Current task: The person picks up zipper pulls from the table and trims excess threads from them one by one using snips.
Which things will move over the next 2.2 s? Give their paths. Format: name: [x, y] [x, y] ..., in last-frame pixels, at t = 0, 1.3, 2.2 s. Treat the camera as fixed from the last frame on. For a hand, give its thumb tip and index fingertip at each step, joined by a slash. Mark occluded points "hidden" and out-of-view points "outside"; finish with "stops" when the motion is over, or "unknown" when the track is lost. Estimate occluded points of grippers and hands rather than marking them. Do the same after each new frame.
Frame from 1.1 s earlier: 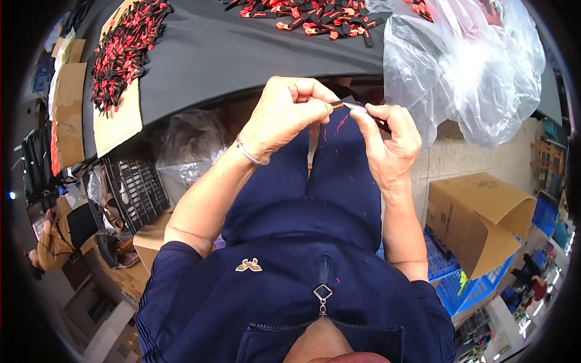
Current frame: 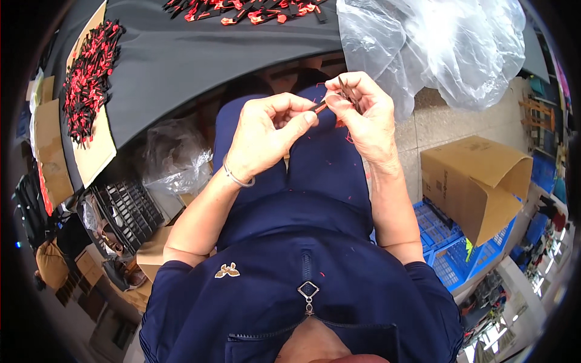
metal thread snips: [350, 96] [347, 110] [346, 108]
left hand: [309, 113]/[310, 103] [313, 115]/[319, 104] [320, 128]/[317, 112]
right hand: [330, 94]/[332, 85] [336, 110]/[350, 102] [331, 106]/[337, 103]

